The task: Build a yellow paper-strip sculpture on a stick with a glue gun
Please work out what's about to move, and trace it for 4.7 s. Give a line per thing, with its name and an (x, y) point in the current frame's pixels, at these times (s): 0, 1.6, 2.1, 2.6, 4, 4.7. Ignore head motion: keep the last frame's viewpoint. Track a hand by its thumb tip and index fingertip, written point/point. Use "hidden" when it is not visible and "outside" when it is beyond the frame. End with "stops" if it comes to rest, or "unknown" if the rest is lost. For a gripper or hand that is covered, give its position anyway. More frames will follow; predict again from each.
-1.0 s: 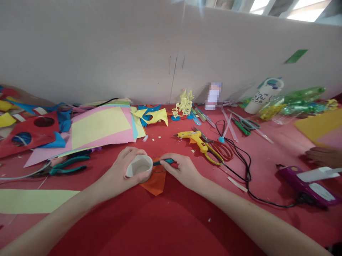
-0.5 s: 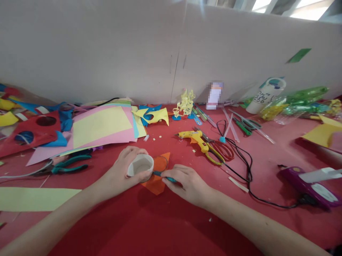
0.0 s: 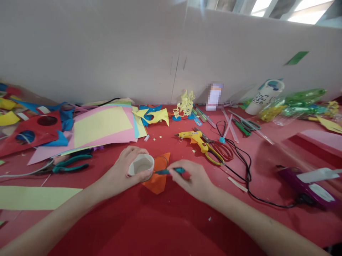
brown paper cup with white interior: (142, 166) (142, 166) (142, 166) (142, 166) (133, 157) (130, 146)
teal pen: (170, 171) hidden hidden (137, 145) (185, 142) (181, 142)
left hand: (148, 170)/(148, 157) (147, 169)/(147, 155) (148, 168)/(147, 155) (146, 168)/(145, 154) (122, 144)/(129, 142) (117, 142)/(126, 140)

